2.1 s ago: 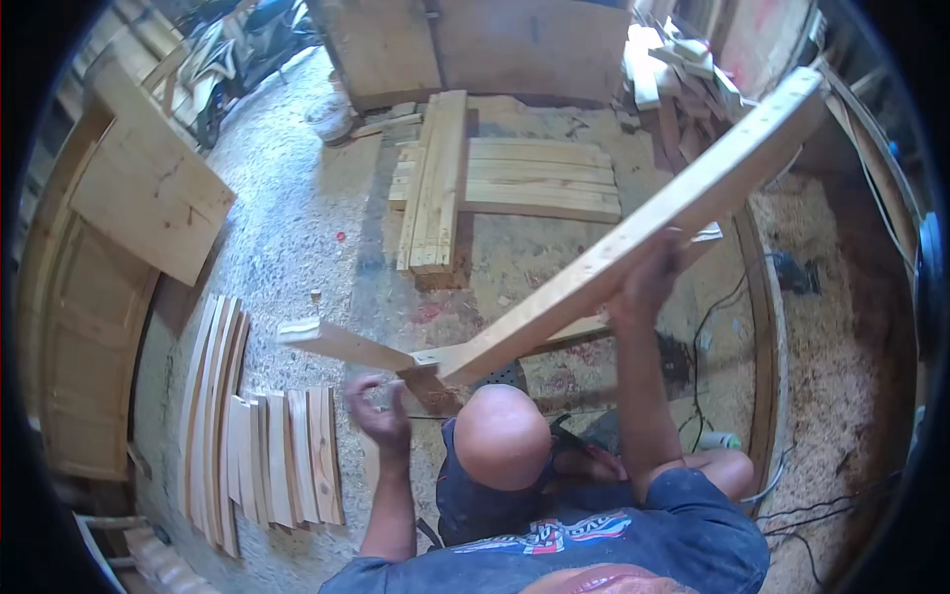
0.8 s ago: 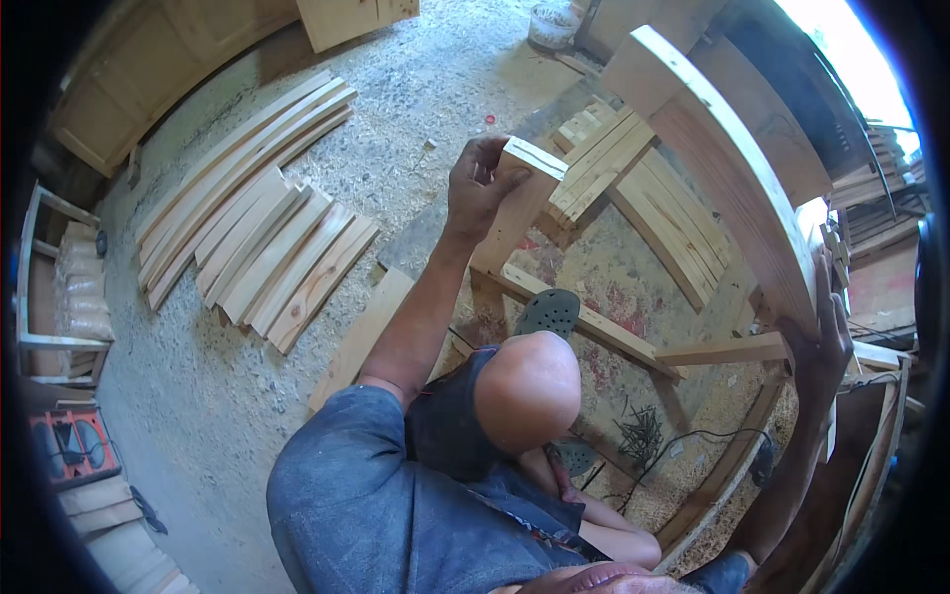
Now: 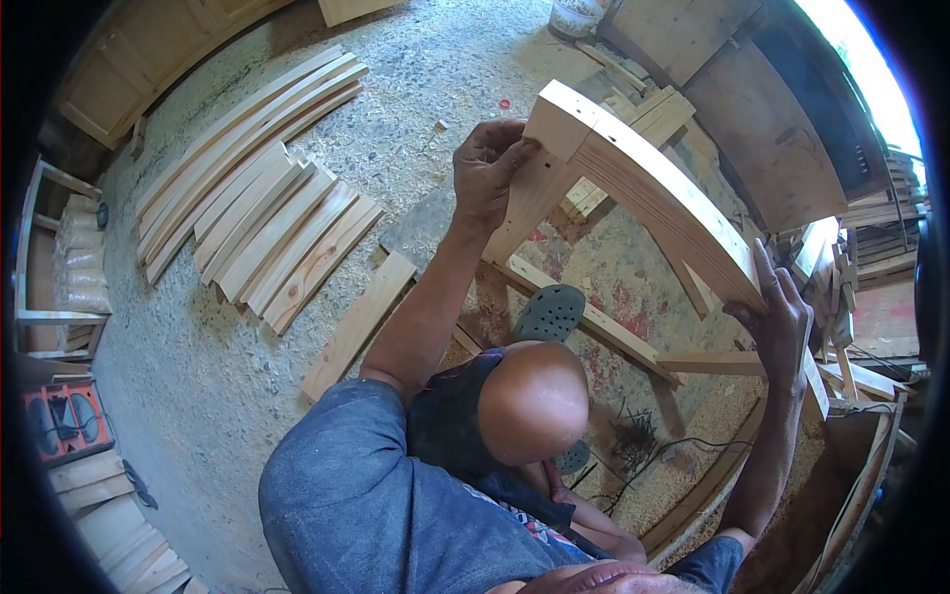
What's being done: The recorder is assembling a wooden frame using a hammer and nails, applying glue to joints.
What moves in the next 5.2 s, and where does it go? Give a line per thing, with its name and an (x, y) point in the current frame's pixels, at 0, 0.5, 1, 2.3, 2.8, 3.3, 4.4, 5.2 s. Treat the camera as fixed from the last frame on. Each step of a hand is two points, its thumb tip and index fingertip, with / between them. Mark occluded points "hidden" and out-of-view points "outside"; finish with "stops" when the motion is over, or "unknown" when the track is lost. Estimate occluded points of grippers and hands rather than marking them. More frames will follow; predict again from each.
long wooden beam: (690, 223) (684, 218) (729, 270) (682, 212) (640, 142) (650, 96) (666, 109) (689, 218)
wooden frame with two posts: (594, 322) (599, 319) (662, 340) (598, 319) (663, 348) (648, 357) (640, 354) (595, 324)
left hand: (532, 146)/(521, 126) (519, 146)/(510, 131) (484, 125)/(474, 125) (557, 155)/(555, 123) (470, 90)/(482, 87) (445, 71)/(451, 54) (443, 64)/(449, 51) (543, 140)/(549, 120)
right hand: (732, 310)/(758, 241) (732, 310)/(759, 239) (715, 299)/(735, 236) (732, 301)/(756, 231) (728, 403)/(741, 392) (615, 454)/(613, 460) (623, 448)/(627, 451) (768, 251)/(773, 245)

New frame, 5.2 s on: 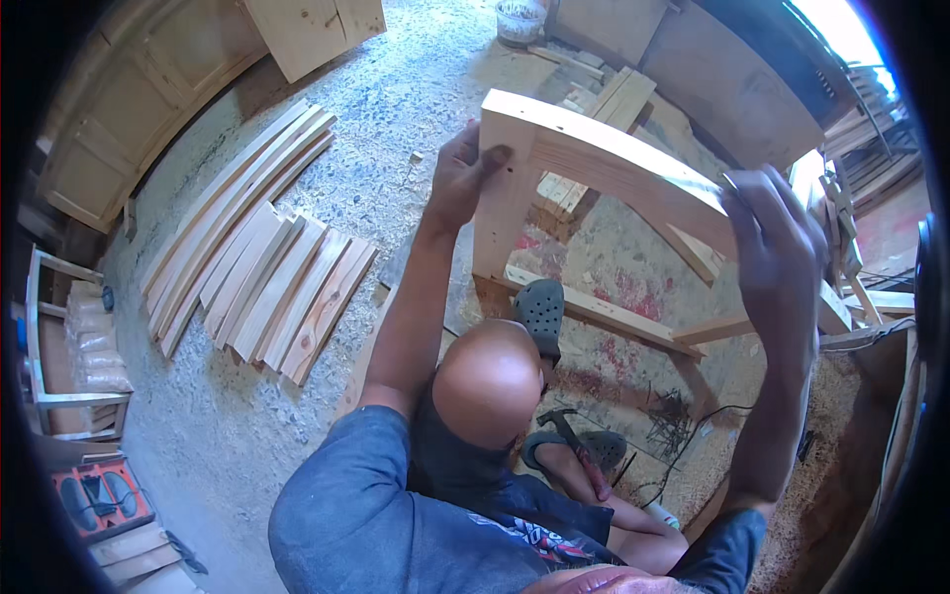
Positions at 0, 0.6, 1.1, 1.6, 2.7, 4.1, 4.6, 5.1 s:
long wooden beam: (661, 186) (661, 184) (665, 188) (656, 189) (670, 209) stops
wooden frame with two posts: (597, 312) (573, 296) (570, 297) (574, 296) (583, 296) (589, 306) (590, 308) (617, 312)
claw hammer with red grip: (579, 450) (579, 450) (579, 450) (579, 450) (579, 450) (579, 450) (579, 450) (597, 428)
long steel nail: hidden (539, 89) (530, 98) (571, 109) stops
left hand: (502, 146)/(506, 127) (517, 156)/(522, 129) (519, 158)/(523, 133) (520, 159)/(520, 139) (512, 155)/(519, 130) (513, 143)/(521, 124) (508, 146)/(519, 127) (486, 138)/(492, 118)
right hand: (737, 191)/(741, 185) (581, 66)/(588, 59) (560, 74)/(568, 64) (612, 92)/(589, 75) (574, 124)/(570, 110) (760, 272)/(771, 213) (741, 342)/(758, 320) (588, 424)/(587, 433)

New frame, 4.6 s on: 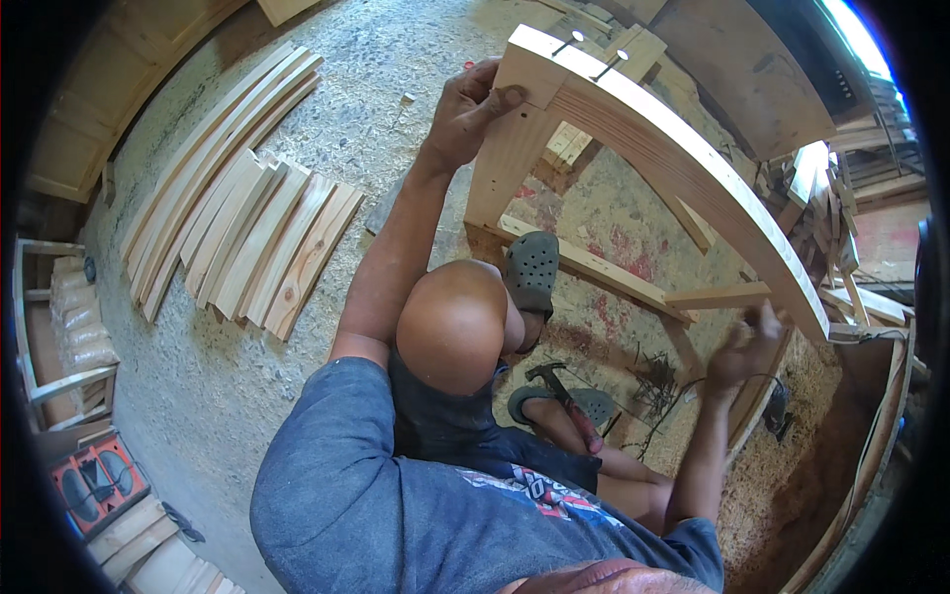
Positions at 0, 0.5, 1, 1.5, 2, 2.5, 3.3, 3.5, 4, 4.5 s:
long wooden beam: (698, 178) (687, 173) (704, 182) (712, 177) (712, 175) (694, 160) (696, 156) (691, 153) (690, 147) (695, 159)
wooden frame with two posts: (597, 272) (620, 276) (627, 278) (628, 276) (628, 276) (623, 269) (567, 269) (560, 264) (563, 255) (568, 253)
claw hammer with red grip: (568, 404) (585, 388) (770, 312) (783, 306) (768, 301) (719, 322) (748, 213) (663, 144) (894, 205) hidden
left hand: (520, 91)/(531, 72) (493, 82)/(500, 61) (495, 86)/(501, 63) (491, 84)/(495, 67) (490, 82)/(493, 66) (481, 78)/(489, 62) (535, 97)/(544, 74) stops
right hand: (741, 321)/(759, 302) (577, 383)/(576, 391) (786, 273)/(763, 248) (799, 271)/(776, 247) (790, 268)/(762, 250) (701, 315)/(696, 336) (784, 279)/(784, 257) (781, 243)/(787, 225) unknown

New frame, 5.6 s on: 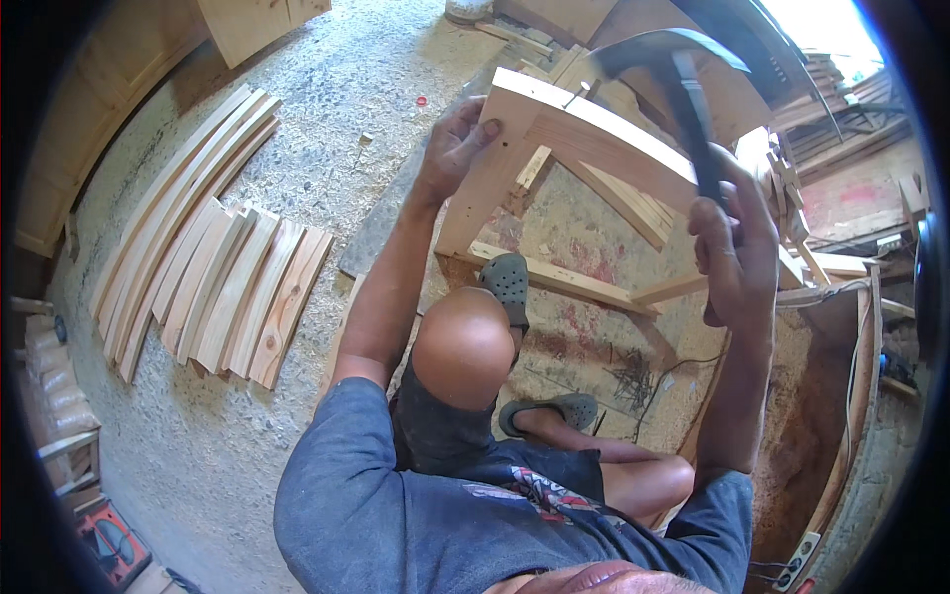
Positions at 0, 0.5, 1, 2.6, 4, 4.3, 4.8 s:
long wooden beam: (646, 160) (657, 175) (651, 175) (642, 168) (668, 189) (678, 145) (800, 259)
wooden frame with two posts: (564, 279) (572, 284) (575, 285) (564, 283) (586, 289) (596, 285) (642, 215)
claw hammer with red grip: (701, 156) (758, 200) (739, 205) (660, 159) (531, 418) stops
left hand: (502, 125)/(506, 105) (530, 154)/(524, 116) (528, 151)/(519, 116) (534, 159)/(526, 121) (519, 147)/(519, 122) (500, 126)/(486, 97) (596, 324)/(607, 267)
right hand: (699, 227)/(700, 179) (738, 220)/(746, 191) (722, 227)/(722, 194) (710, 172)/(703, 166) (715, 260)/(689, 247) (774, 178)/(748, 168) (815, 135)/(790, 125)

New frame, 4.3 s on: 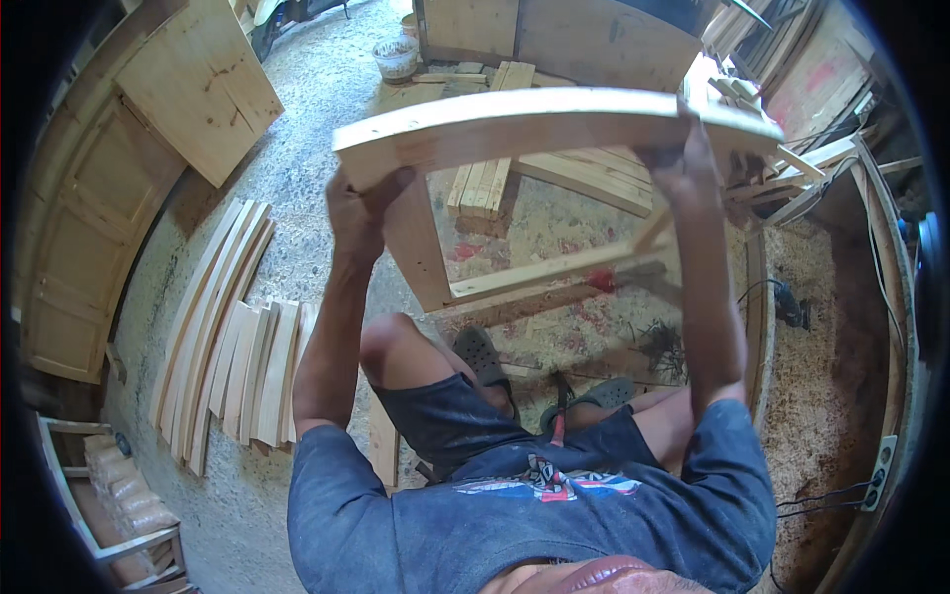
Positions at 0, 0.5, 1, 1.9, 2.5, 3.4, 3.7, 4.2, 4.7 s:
long wooden beam: (564, 122) (727, 162) (586, 145) (530, 151) (512, 120) (512, 112) (514, 114) (510, 107) (502, 127)
wooden frame with two posts: (542, 272) (553, 197) (571, 268) (596, 259) (595, 280) stops
left hand: (408, 180)/(394, 160) (506, 302)/(494, 254) (517, 193)/(496, 150) (474, 180)/(461, 159) (435, 166)/(431, 141) (451, 163)/(439, 133) (454, 163)/(442, 133) (441, 162)/(432, 137) (441, 168)/(438, 147)
right hand: (680, 101)/(660, 104) (669, 36)/(659, 43) (660, 182)/(650, 136) (672, 178)/(685, 140) (665, 339)/(667, 335) (646, 360)/(650, 359) (668, 347)/(666, 348) (642, 339)/(649, 339) (674, 306)/(672, 303)

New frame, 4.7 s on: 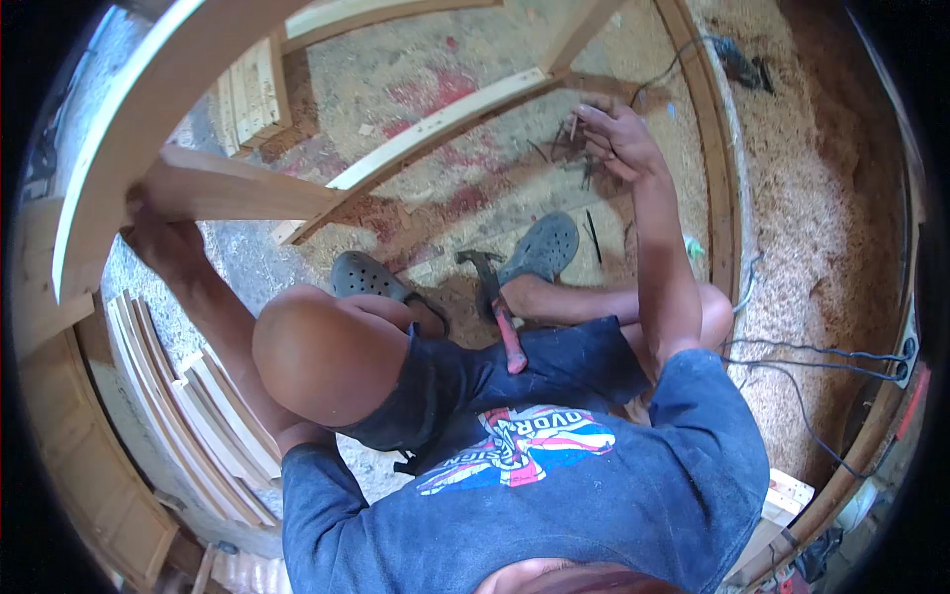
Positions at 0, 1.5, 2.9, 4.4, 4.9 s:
long wooden beam: (171, 67) (275, 10) (228, 33) (210, 50) (207, 49)
wooden frame with two posts: (423, 137) (333, 208) (323, 220) (313, 211) (313, 208)
claw hammer with red grip: (497, 307) (497, 307) (497, 307) (327, 165) hidden
long steel nail: (573, 128) (75, 114) (89, 119) stops
left hand: (132, 199)/(127, 167) (187, 156)/(155, 136) (187, 152)/(155, 127) stops
right hand: (579, 112)/(573, 106) (75, 182)/(86, 141) (287, 57)/(292, 12) (362, 168)/(372, 119) unknown

